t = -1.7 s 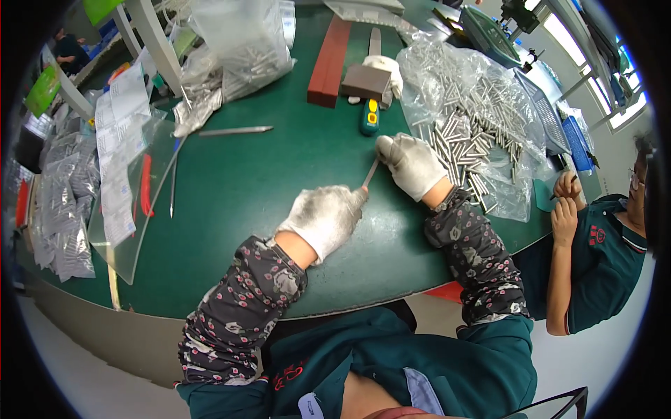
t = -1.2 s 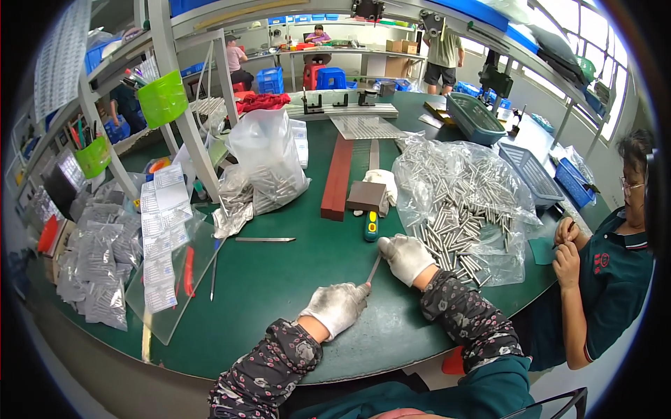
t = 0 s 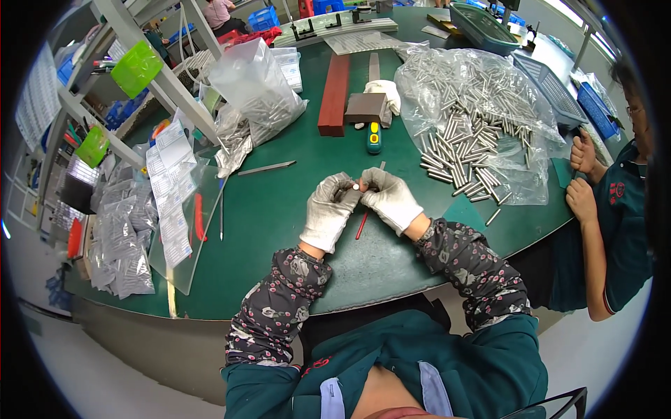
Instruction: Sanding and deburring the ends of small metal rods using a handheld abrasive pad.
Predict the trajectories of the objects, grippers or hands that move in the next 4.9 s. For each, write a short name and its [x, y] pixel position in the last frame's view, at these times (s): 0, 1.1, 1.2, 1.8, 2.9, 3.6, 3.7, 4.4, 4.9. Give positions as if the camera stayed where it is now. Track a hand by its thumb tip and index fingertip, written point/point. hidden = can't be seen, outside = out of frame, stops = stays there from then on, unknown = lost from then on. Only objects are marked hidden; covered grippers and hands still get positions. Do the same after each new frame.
small metal rod: [355, 188] [344, 204] [340, 202] hidden hidden hidden hidden hidden hidden
left hand: [356, 192]/[351, 184] [338, 186]/[340, 186] [335, 184]/[339, 184] [364, 205]/[364, 200] [375, 218]/[377, 205] stops
right hand: [364, 198]/[362, 189] [409, 170]/[408, 167] [418, 169]/[417, 166] [434, 171]/[433, 167] [397, 174]/[393, 168] [384, 177]/[387, 172] [383, 177]/[386, 171] [381, 177]/[386, 172] [379, 180]/[381, 175]

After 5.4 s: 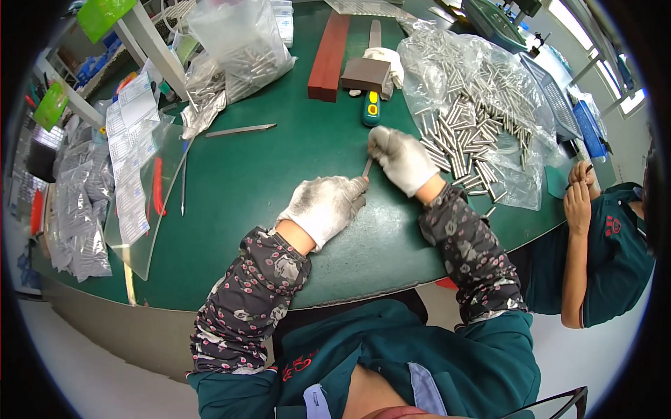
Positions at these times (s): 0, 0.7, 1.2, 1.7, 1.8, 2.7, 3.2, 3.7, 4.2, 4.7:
red-handled needle file: [365, 173] [359, 188] stops
green square pad: [459, 208] [459, 208] [459, 208] [459, 208] [459, 208] [459, 208] [459, 208] [436, 221] [315, 180] hidden
small metal rod: hidden [352, 171] [347, 172] [342, 172] [342, 172] [334, 173] hidden hidden hidden hidden
small metal rod: hidden hidden hidden hidden hidden [345, 170] [335, 173] [316, 194] [258, 259] hidden
left hand: [360, 204]/[360, 189] [351, 178]/[347, 164] [349, 178]/[345, 164] [353, 184]/[348, 169] [350, 183]/[347, 168] [344, 177]/[341, 165] [330, 164]/[326, 155] [303, 173]/[305, 165] [244, 250]/[241, 237] [269, 252]/[267, 247]
right hand: [371, 156]/[375, 152] [356, 179]/[356, 167] [356, 173]/[347, 169] [351, 178]/[348, 172] [352, 177]/[347, 172] [354, 173]/[349, 167] [361, 189]/[360, 179] [434, 261]/[446, 230] [322, 223]/[332, 192] [264, 130]/[259, 121]

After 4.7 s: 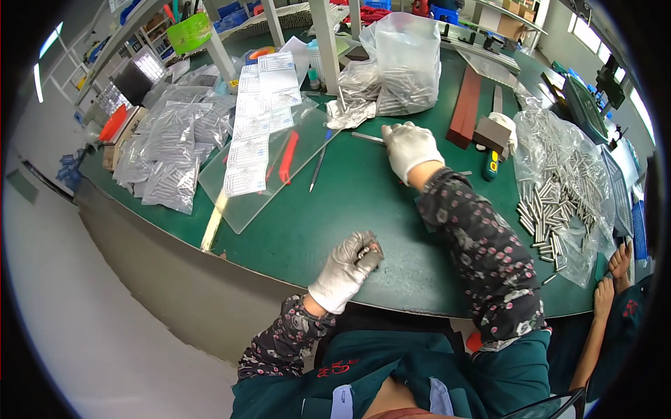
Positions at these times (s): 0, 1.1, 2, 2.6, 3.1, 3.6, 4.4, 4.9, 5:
flat steel scraper blade: [380, 140] [503, 221] [497, 222] [495, 222] stops
small metal rod: hidden [444, 191] [439, 211] stops
left hand: [374, 254]/[372, 250] [443, 200]/[442, 191] [434, 211]/[438, 204] stops
right hand: [395, 149]/[391, 139] [484, 211]/[482, 214] [478, 213]/[472, 216] [475, 213]/[469, 215] stops

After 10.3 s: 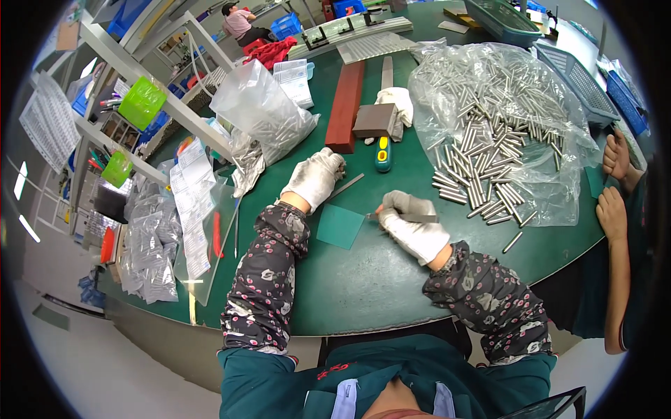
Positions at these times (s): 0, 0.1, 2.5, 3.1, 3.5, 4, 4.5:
flat steel scraper blade: [405, 217] [409, 216] [402, 232] [413, 215] [418, 213] [427, 218] [409, 245]
large file with green and yellow handle: [385, 126] [385, 126] [323, 166] [178, 300] [138, 268] [140, 256] hidden
loose white work glove: [396, 105] [396, 105] [338, 147] [182, 291] [130, 265] [137, 245] hidden
left hand: [336, 173]/[340, 166] [340, 168]/[342, 163] [292, 229]/[314, 192] [200, 364]/[196, 329] [149, 280]/[149, 278] [141, 263]/[140, 269] [266, 170]/[257, 141]
right hand: [386, 211]/[384, 212] [386, 213]/[384, 214] [384, 223]/[385, 224] [397, 214]/[403, 217] [410, 210]/[414, 213] [411, 209]/[414, 213] [386, 237]/[389, 236]

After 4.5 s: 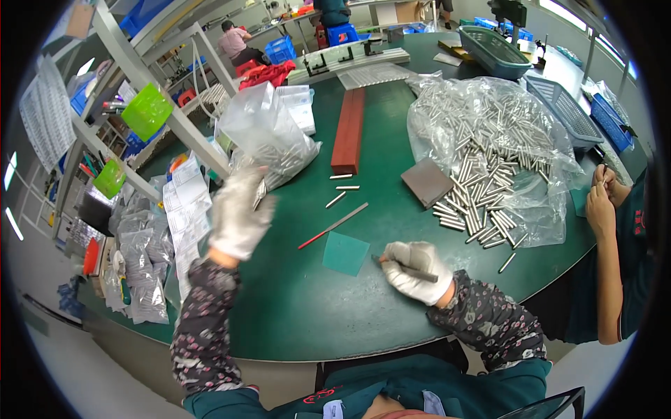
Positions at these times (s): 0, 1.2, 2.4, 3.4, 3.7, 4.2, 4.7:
green square pad: [345, 253] [345, 253] [345, 253] [345, 253] [356, 257] [377, 262] [415, 268]
flat steel scraper blade: [407, 270] [400, 314] [414, 285] [470, 261] [440, 212] [409, 234] [432, 213]
long red-brown sharpening stone: [348, 130] [361, 106] [353, 114] stops
left hand: [263, 197]/[255, 167] [336, 134]/[339, 117] [394, 207]/[382, 164] [405, 232]/[409, 217] [372, 245]/[366, 215] [364, 283]/[358, 258] [388, 241]/[390, 216]
right hand: [385, 263]/[387, 262] [386, 312]/[385, 300] [397, 275]/[403, 269] [442, 244]/[432, 245] [420, 203]/[417, 196] [402, 236]/[402, 228] [411, 211]/[411, 205]

